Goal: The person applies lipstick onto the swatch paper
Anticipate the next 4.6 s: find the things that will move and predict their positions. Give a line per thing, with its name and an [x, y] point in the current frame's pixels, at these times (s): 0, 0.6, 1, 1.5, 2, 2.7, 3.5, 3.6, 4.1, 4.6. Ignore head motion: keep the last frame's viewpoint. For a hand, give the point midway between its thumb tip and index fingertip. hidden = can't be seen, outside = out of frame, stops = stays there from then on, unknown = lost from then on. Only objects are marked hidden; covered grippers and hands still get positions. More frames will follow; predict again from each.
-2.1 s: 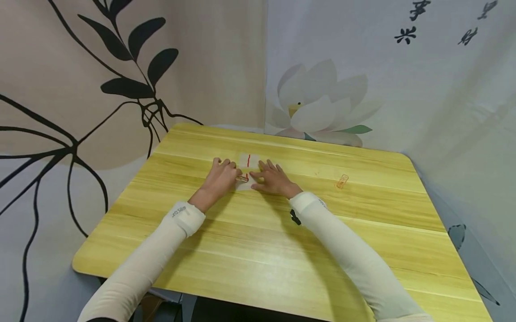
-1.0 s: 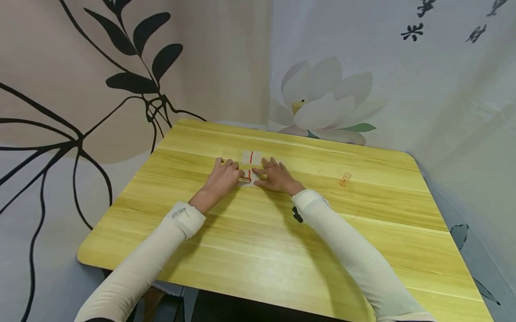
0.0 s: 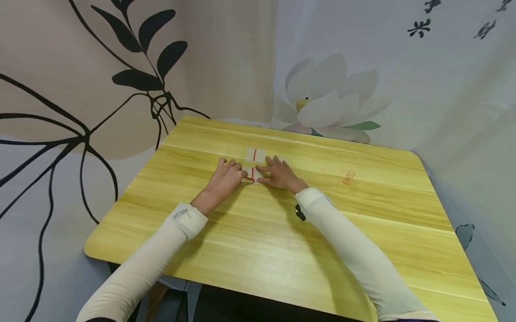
gold lipstick tube: [247, 180] [246, 177] [244, 167] [249, 152] [252, 154] [254, 160] [257, 161] [257, 161] [257, 163] [256, 165]
left hand: [239, 180] [237, 177] [237, 168] [242, 157] [249, 158] [254, 163] stops
right hand: [253, 173] [253, 173] [254, 174] [252, 155] [252, 154] [256, 158] stops

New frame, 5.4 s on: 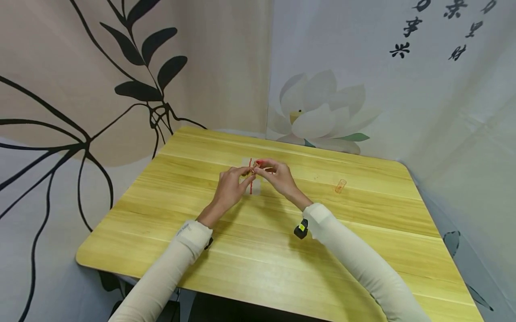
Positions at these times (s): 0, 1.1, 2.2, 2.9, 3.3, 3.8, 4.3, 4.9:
gold lipstick tube: [252, 171] [250, 173] [252, 171] [266, 170] stops
clear orange lipstick cap: [340, 186] hidden [338, 180] [294, 156] [281, 158] [274, 162] [271, 165] [269, 168]
left hand: [250, 173] [247, 176] [249, 175] [262, 173] stops
right hand: [251, 166] [309, 164] [332, 179] [295, 153] [283, 154] [275, 158] [272, 162] [270, 165]

